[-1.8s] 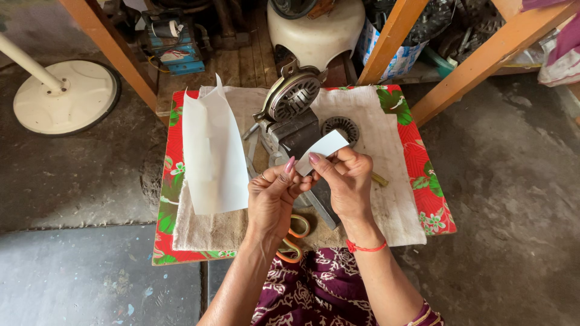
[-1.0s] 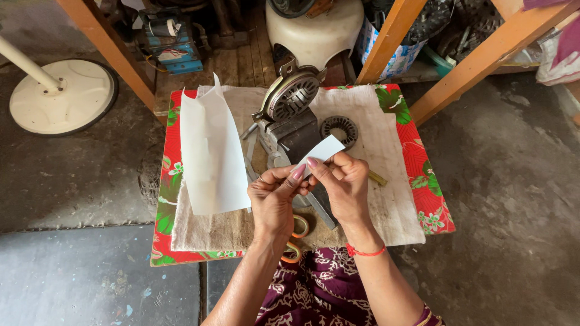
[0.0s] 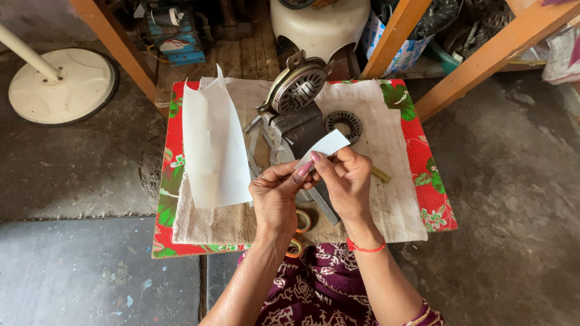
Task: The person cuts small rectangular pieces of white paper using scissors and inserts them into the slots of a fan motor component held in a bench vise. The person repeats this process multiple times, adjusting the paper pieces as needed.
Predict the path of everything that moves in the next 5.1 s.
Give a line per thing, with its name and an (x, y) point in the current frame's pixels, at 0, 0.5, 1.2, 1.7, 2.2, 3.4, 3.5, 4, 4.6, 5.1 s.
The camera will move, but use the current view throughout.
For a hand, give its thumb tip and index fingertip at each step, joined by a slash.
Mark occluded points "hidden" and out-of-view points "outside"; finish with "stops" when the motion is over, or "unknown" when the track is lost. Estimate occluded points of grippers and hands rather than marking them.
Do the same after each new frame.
orange-handled scissors: (299, 228) (299, 228) (299, 228) (299, 228) (299, 228) (265, 211) (266, 211) (275, 207) (289, 219) (284, 217)
white paper strip: (324, 149) (327, 153) (329, 153) (328, 152) (304, 153) (248, 147) (250, 148) (250, 146) (250, 146) (264, 153)
left hand: (302, 168)/(303, 164) (305, 171)/(304, 163) (305, 172)/(305, 164) (302, 169)/(304, 165) (282, 173)/(285, 168) (232, 154)/(231, 158) (233, 155)/(233, 159) (233, 154)/(233, 159) (233, 153)/(233, 158) (244, 160)/(244, 167)
right hand: (315, 158)/(313, 157) (314, 161)/(311, 161) (315, 157)/(310, 162) (314, 157)/(311, 157) (290, 161)/(287, 162) (279, 225)/(277, 205) (283, 228)/(278, 205) (296, 225)/(298, 197) (294, 246)/(296, 224) (293, 239)/(287, 223)

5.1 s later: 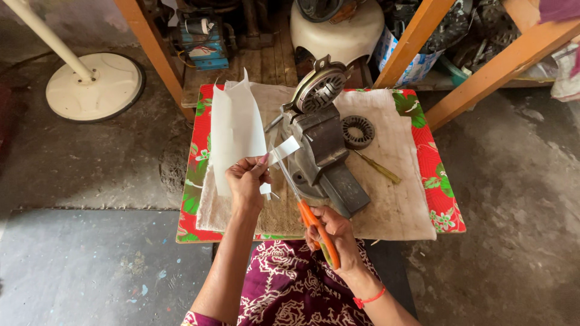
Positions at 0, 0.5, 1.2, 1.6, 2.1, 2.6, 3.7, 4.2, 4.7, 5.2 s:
orange-handled scissors: (303, 206) (301, 199) (299, 199) (300, 197) (300, 194) (300, 193) (298, 195) (288, 197) (284, 203) (286, 209)
white paper strip: (284, 150) (287, 152) (287, 152) (293, 156) (294, 154) (295, 155) (290, 157) (279, 153) stops
left hand: (265, 156)/(265, 162) (268, 158)/(268, 163) (268, 158)/(268, 163) (274, 161)/(275, 165) (274, 161)/(274, 164) (274, 161)/(274, 165) (269, 163)/(269, 165) (259, 166)/(259, 170) (260, 167)/(258, 151) (262, 167)/(259, 146)
right hand: (310, 229)/(304, 214) (311, 220)/(304, 211) (310, 222)/(301, 218) (308, 218)/(300, 213) (308, 216)/(303, 213) (309, 214)/(303, 212) (304, 218)/(297, 215) (293, 215)/(292, 206) (290, 210)/(294, 196) (275, 161)/(273, 155)

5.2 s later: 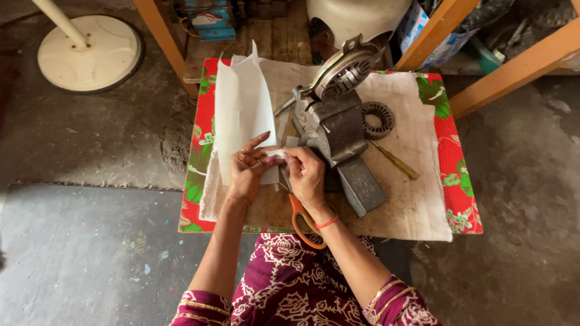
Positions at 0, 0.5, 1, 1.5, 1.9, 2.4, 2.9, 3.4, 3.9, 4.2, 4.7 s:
left hand: (272, 158)/(269, 134) (267, 159)/(265, 131) (266, 159)/(264, 136) (256, 162)/(255, 148) (276, 149)/(277, 153) (273, 152)/(275, 152) (271, 155)/(268, 151) (270, 157)/(265, 145) (267, 158)/(264, 146) (268, 162)/(267, 149) (269, 162)/(267, 149)
right hand: (287, 154)/(285, 148) (283, 152)/(285, 147) (285, 152)/(289, 154) (289, 152)/(291, 156) (289, 154)/(289, 161) (286, 154)/(285, 162) (298, 213)/(305, 202) (311, 212)/(312, 195) (295, 227)/(301, 204) (293, 223)/(298, 197) (294, 222)/(297, 199)

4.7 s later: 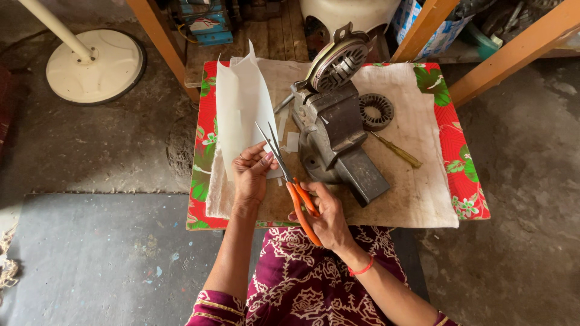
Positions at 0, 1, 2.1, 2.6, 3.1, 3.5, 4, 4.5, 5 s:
orange-handled scissors: (291, 183) (292, 183) (292, 175) (298, 188) (302, 193) stops
white paper strip: (293, 141) (293, 141) (293, 141) (293, 141) (290, 141) (288, 140) (297, 140) (299, 145) (297, 154)
small white paper piece: (269, 148) (271, 150) (277, 154) (263, 144) (268, 141) (270, 144) (294, 152) (300, 151) (298, 161)
left hand: (269, 155)/(267, 143) (270, 157)/(269, 146) (276, 158)/(276, 148) (258, 147)/(259, 145) (263, 147)/(264, 144) (265, 148)/(268, 144) (288, 154)/(291, 151) (296, 155)/(291, 144) (290, 152)/(296, 151)
right hand: (296, 210)/(298, 188) (297, 206)/(296, 191) (296, 195)/(296, 182) (310, 183)/(309, 177) (290, 143)/(287, 137) (299, 153)/(293, 140) (309, 161)/(303, 141) (307, 157)/(307, 140) (304, 157)/(303, 151)

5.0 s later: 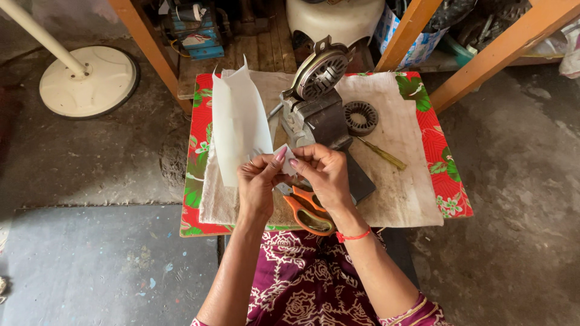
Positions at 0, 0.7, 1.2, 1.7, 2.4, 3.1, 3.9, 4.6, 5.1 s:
white paper strip: (285, 158) (291, 155) (297, 138) (304, 140) (303, 144) (306, 143) (309, 145) stops
small white paper piece: (287, 166) (293, 162) (300, 143) (306, 146) (304, 151) stops
left hand: (279, 157)/(285, 157) (291, 165)/(285, 150) (297, 144)/(293, 133) (300, 140)/(301, 147) (300, 146)/(300, 147) (299, 154)/(299, 152) (301, 159)/(298, 157) (301, 158)/(301, 156) (302, 163)/(299, 158)
right hand: (293, 162)/(292, 156) (298, 154)/(297, 155) (307, 147)/(305, 140) (312, 149)/(310, 133) (311, 153)/(307, 136) (310, 149)/(310, 143) (311, 144)/(312, 146) stops

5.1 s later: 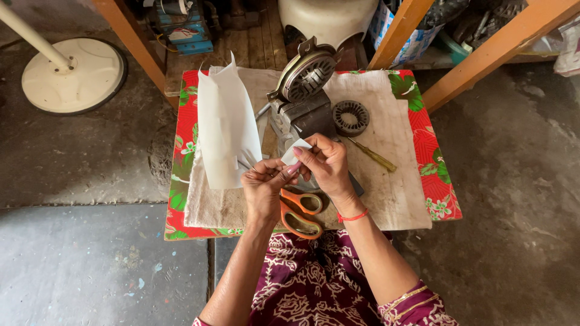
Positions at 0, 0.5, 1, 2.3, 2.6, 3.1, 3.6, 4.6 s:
orange-handled scissors: (286, 201) (286, 201) (286, 201) (286, 201) (280, 195) (283, 195) (296, 193) (272, 168)
white paper strip: (296, 151) (292, 151) (294, 150) (272, 146) (257, 141) stops
small white paper piece: (291, 157) (288, 156) (289, 155) (265, 152) (250, 145) stops
left hand: (290, 167)/(287, 162) (282, 158)/(283, 161) (283, 159)/(284, 159) (262, 157)/(261, 157) (249, 148)/(248, 150) stops
right hand: (297, 149)/(298, 153) (302, 146)/(296, 154) (297, 151)/(295, 152) (288, 182)/(292, 171) (294, 213)/(291, 191) (297, 210)/(291, 193) (306, 219)/(302, 200) (276, 187)/(275, 181)

